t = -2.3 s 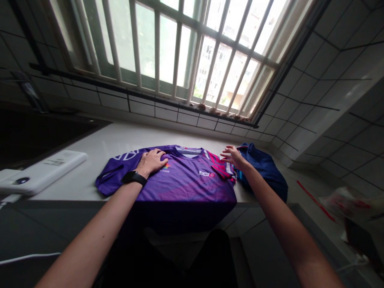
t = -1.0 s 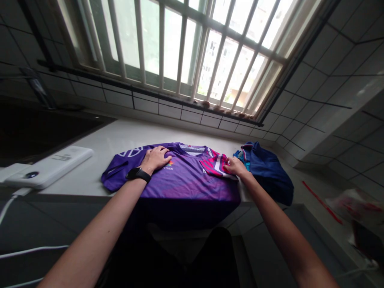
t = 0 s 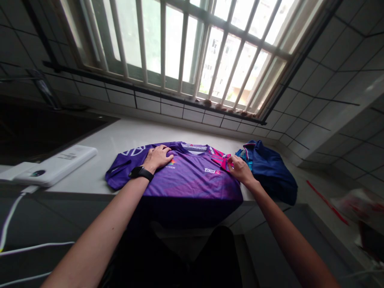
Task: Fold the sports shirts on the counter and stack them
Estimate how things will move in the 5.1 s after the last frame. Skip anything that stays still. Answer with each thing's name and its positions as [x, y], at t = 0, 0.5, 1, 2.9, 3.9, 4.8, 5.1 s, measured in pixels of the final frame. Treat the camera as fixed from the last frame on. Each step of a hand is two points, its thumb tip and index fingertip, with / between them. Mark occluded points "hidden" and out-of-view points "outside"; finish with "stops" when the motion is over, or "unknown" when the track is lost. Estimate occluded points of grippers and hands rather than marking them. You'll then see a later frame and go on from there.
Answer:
purple sports shirt: [188, 182] [188, 182] [188, 182] [183, 185] hidden [184, 187] [183, 188]
left hand: [172, 155]/[170, 151] [172, 155]/[171, 151] [172, 155]/[171, 151] [125, 166]/[117, 166] unknown
right hand: [229, 164]/[226, 162] [230, 160]/[226, 164] [221, 164]/[217, 170] [214, 163]/[215, 157] [215, 163]/[215, 158] [182, 158]/[179, 151] [182, 158]/[178, 151]

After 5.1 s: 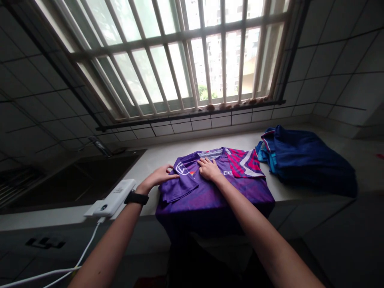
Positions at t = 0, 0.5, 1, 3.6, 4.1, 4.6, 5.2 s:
purple sports shirt: [211, 194] [209, 194] [207, 193] [207, 180] [208, 188] [204, 187] [201, 182]
left hand: [178, 176]/[175, 171] [174, 168]/[169, 164] [176, 162]/[173, 160] [176, 181]/[177, 180] [164, 185]/[168, 179] [171, 173]/[171, 175] [174, 181]/[175, 179]
right hand: [199, 168]/[196, 161] [241, 159]/[245, 153] [236, 157]/[236, 154] [255, 177]/[249, 178] [251, 171]/[249, 172] [234, 155]/[234, 153] [228, 179]/[236, 170]

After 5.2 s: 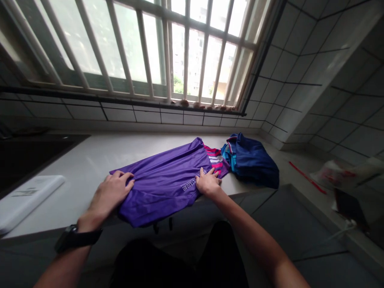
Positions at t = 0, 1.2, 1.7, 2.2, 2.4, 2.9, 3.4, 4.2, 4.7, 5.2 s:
purple sports shirt: [166, 181] [170, 181] [167, 179] [168, 183] [173, 187] [176, 184] [177, 184] [177, 184] [176, 189] [177, 178]
left hand: [132, 180]/[133, 177] [138, 181]/[135, 179] [142, 210]/[144, 197] [115, 222]/[128, 214] [119, 210]/[121, 200] [154, 181]/[154, 172] [160, 182]/[159, 173] [162, 219]/[166, 199] [143, 207]/[151, 197] [165, 181]/[165, 170]

